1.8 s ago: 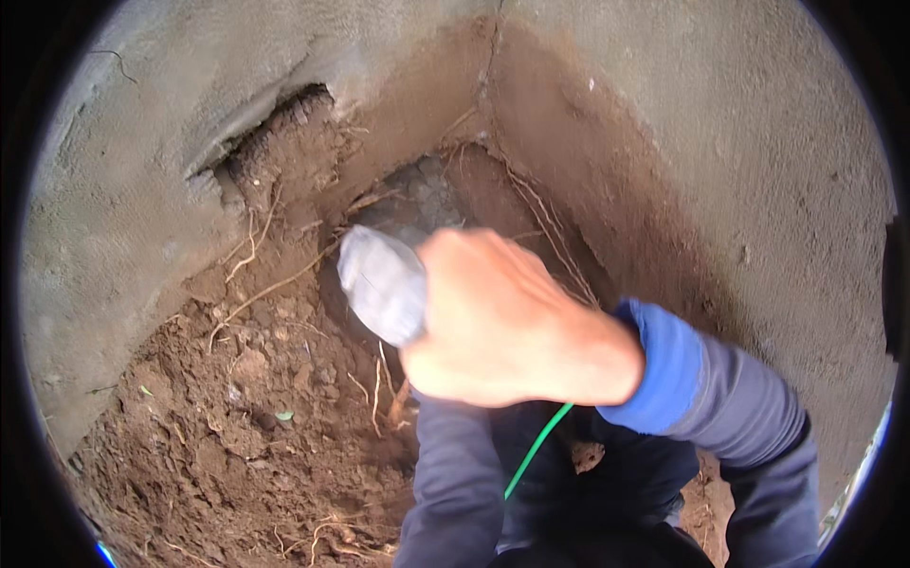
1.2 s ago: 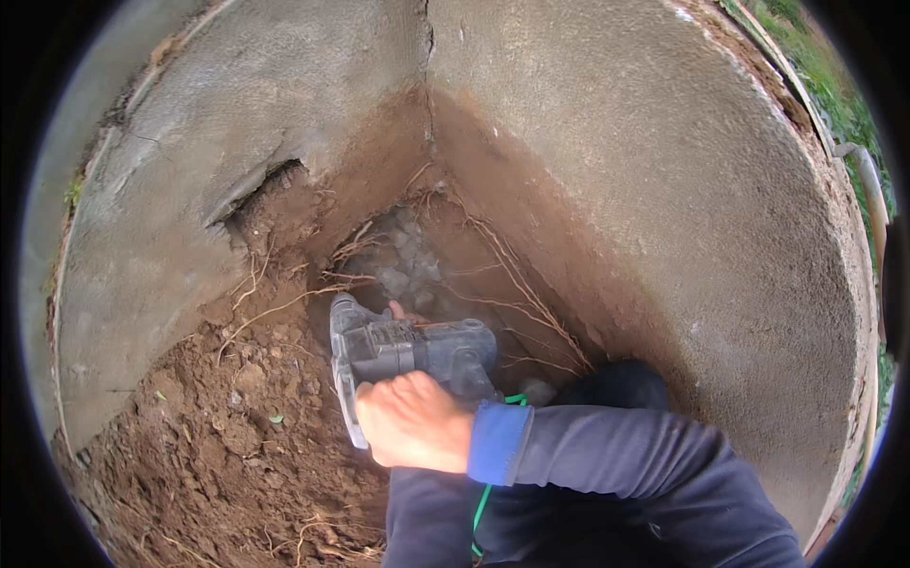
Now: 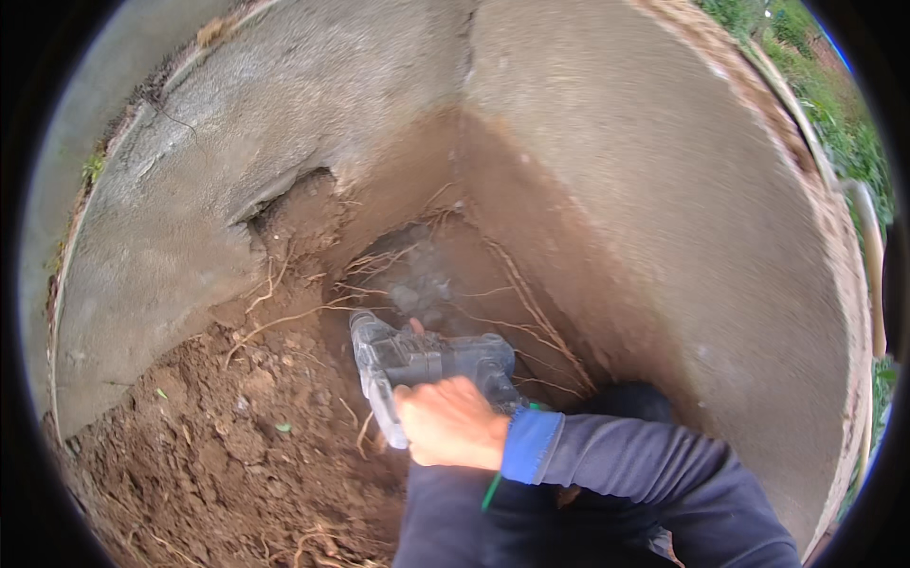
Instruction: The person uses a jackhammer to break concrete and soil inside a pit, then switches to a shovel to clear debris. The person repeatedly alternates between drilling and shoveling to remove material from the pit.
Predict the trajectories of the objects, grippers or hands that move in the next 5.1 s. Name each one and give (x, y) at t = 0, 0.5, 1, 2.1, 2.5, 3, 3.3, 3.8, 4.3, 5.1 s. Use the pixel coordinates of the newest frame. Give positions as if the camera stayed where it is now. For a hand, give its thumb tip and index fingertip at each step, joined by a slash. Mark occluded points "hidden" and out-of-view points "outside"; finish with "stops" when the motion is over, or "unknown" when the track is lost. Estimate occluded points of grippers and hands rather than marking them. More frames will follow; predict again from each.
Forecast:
gray electric jackhammer with green cord: (429, 366) (473, 366) (525, 366) (535, 344) (552, 332) stops
left hand: (414, 334)/(419, 330) (431, 348)/(439, 341) (510, 372)/(509, 361) (511, 372)/(505, 374) (310, 388)/(300, 367) (232, 496)/(176, 475) stops
right hand: (429, 431)/(422, 415) (508, 403)/(497, 360) (560, 390)/(513, 348) (554, 339)/(564, 293) (469, 376)/(479, 347) (391, 297)/(420, 274) (370, 278)/(396, 244) (380, 303)/(395, 263) (384, 303)/(395, 269) (378, 306)/(393, 286)

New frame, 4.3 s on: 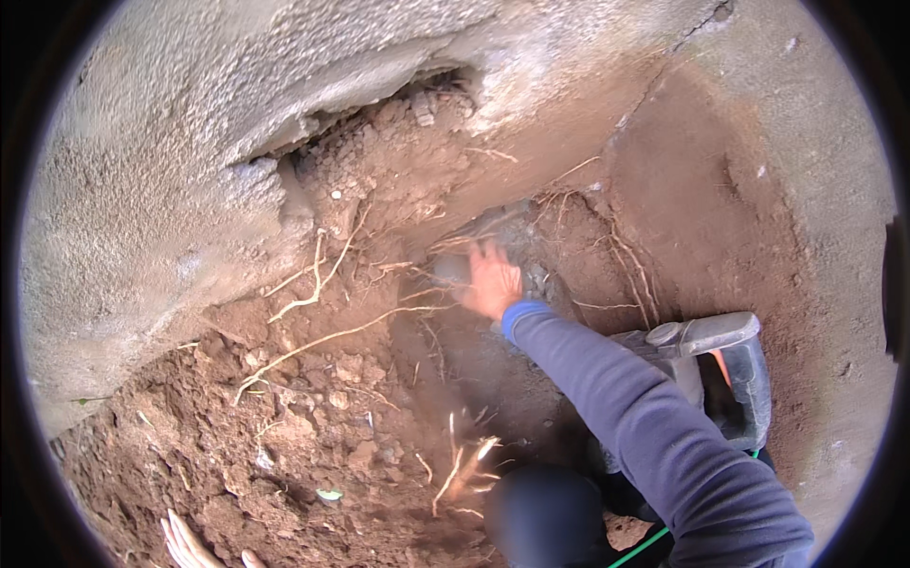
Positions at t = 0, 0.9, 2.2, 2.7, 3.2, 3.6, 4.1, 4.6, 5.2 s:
dark gray-brown rock: hidden hidden hidden hidden hidden (480, 344) (125, 474) hidden hidden
left hand: (249, 548)/(174, 514) (247, 547)/(176, 516) (254, 525)/(184, 501) (244, 535)/(175, 507) (242, 542)/(173, 512) (240, 540)/(170, 511) (253, 529)/(187, 506) (240, 526)/(176, 502) (239, 538)/(172, 508)
right hand: (453, 289)/(472, 247) (446, 291)/(465, 268) (494, 379)/(497, 336) (499, 319)/(525, 293) (474, 357)/(494, 313) (475, 369)/(476, 342) (142, 538)/(117, 428) (556, 308)/(557, 293) (555, 361)/(559, 342)

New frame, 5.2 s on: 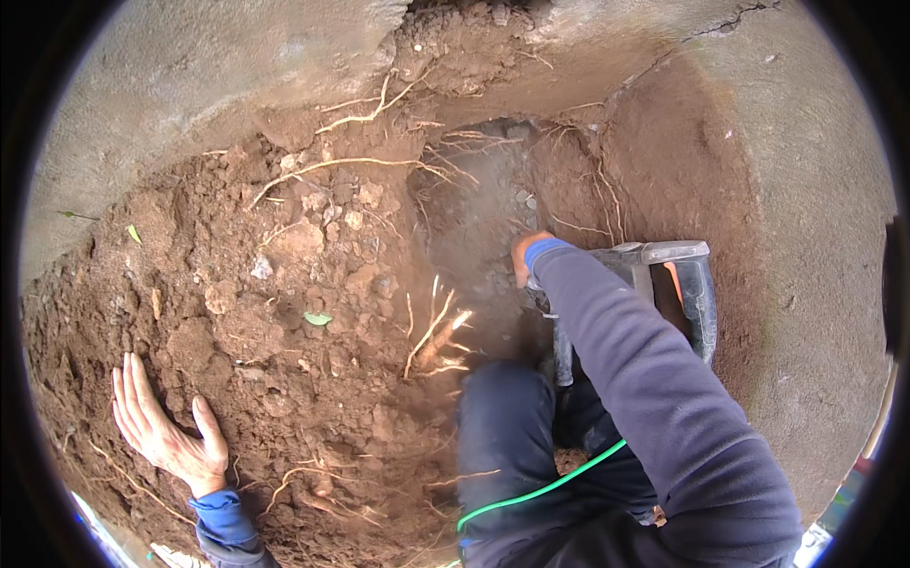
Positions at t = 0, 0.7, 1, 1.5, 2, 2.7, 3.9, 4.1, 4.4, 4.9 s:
gray electric jackhammer with green cord: (634, 287) (634, 287) (634, 287) (634, 287) (634, 287) (634, 287) (634, 287) (634, 287) (634, 287) (612, 311)
light gray rock: hidden hidden hidden hidden hidden hidden (509, 211) (282, 181) hidden hidden
left hand: (195, 393)/(128, 353) (195, 390)/(128, 353) (194, 393)/(128, 355) (193, 394)/(126, 357) (194, 393)/(132, 357) (209, 383)/(143, 351) (203, 388)/(141, 355) (211, 382)/(143, 350) (208, 380)/(141, 347) (361, 382)/(352, 356)
right hand: (521, 282)/(526, 267) (494, 265)/(493, 262) (498, 258)/(499, 251) (469, 299)/(461, 252) (469, 309)/(467, 287) (56, 285)/(72, 215) (514, 190)/(505, 193) (237, 179)/(279, 121) unknown

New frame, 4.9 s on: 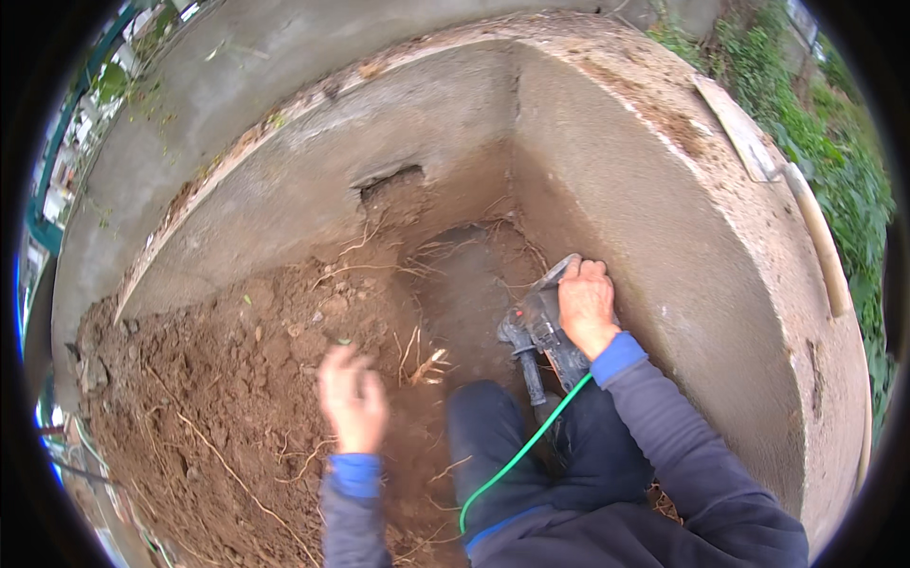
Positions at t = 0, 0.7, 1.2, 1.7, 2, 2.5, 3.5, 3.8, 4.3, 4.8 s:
gray electric jackhammer with green cord: (552, 334) (535, 349) (538, 352) (509, 333) (489, 353) (506, 338) (490, 331) (493, 331) (507, 352) (470, 360)
left hand: (366, 374)/(360, 358) (497, 346)/(523, 336) (507, 358)/(527, 342) (468, 303)/(491, 293) (457, 305)/(475, 302) (467, 302)/(479, 301) (461, 301)/(471, 302) (458, 302)/(469, 306) (472, 321)/(483, 322) (443, 327)/(454, 327)
right hand: (569, 292)/(581, 263) (548, 337)/(549, 323) (549, 344)/(555, 329) (543, 388)/(555, 370) (513, 412)/(527, 396) (524, 390)/(535, 371) (506, 374)/(514, 360) (511, 372)/(516, 364) (521, 392)/(527, 379) (508, 401)/(517, 390)

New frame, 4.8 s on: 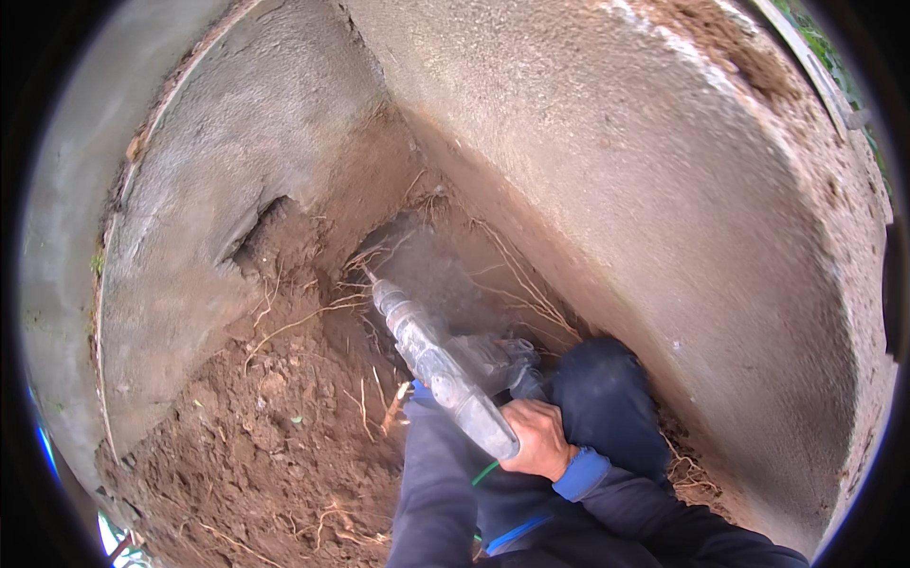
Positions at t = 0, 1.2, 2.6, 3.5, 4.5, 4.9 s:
gray electric jackhammer with green cord: (448, 369) (445, 306) (451, 336) (515, 355) (520, 353) (510, 340)
left hand: (412, 330)/(424, 324) (422, 297)/(433, 292) (401, 307)/(413, 304) (475, 326)/(454, 323) (474, 325)/(461, 322) (458, 314)/(445, 310)
right hand: (492, 435)/(499, 423) (461, 332)/(468, 316) (479, 388)/(484, 375) (562, 432)/(561, 421) (569, 448)/(565, 438) (556, 414)/(550, 410)

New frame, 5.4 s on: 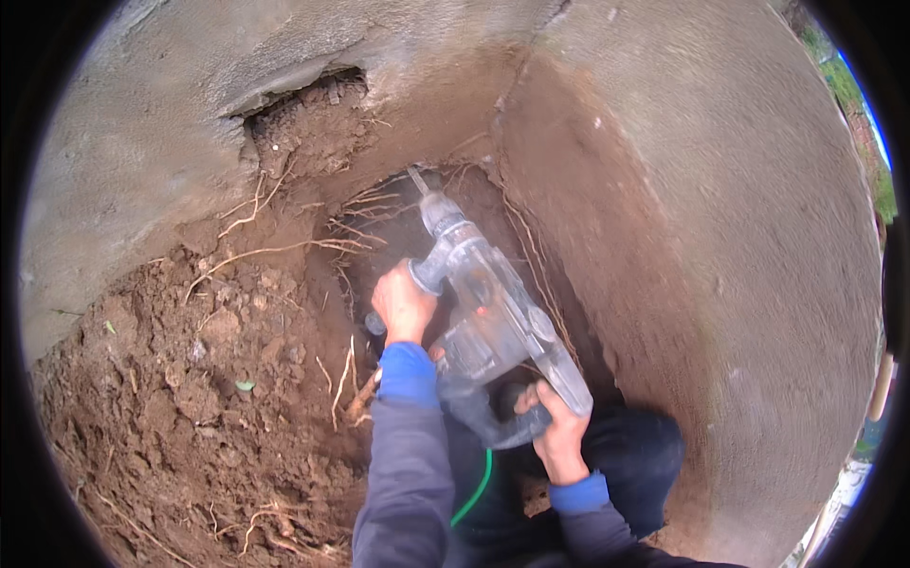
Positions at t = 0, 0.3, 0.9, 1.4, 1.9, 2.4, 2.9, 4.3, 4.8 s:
gray electric jackhammer with green cord: (493, 310) (497, 344) (527, 347) (500, 328) (514, 349) (512, 334) (515, 336) (487, 310) (506, 328)
left hand: (431, 279)/(415, 272) (453, 304)/(442, 300) (471, 309)/(455, 300) (447, 291)/(435, 285) (458, 310)/(444, 302) (445, 304)/(437, 291) (449, 303)/(444, 293) (428, 291)/(409, 282) (461, 301)/(432, 300)
right hand: (538, 385)/(536, 378) (524, 426)/(525, 422) (566, 447)/(560, 436) (535, 416)/(532, 412) (554, 435)/(549, 427) (562, 390)/(565, 386) (560, 395)/(563, 395) (536, 370)/(540, 366) (555, 387)/(554, 384)

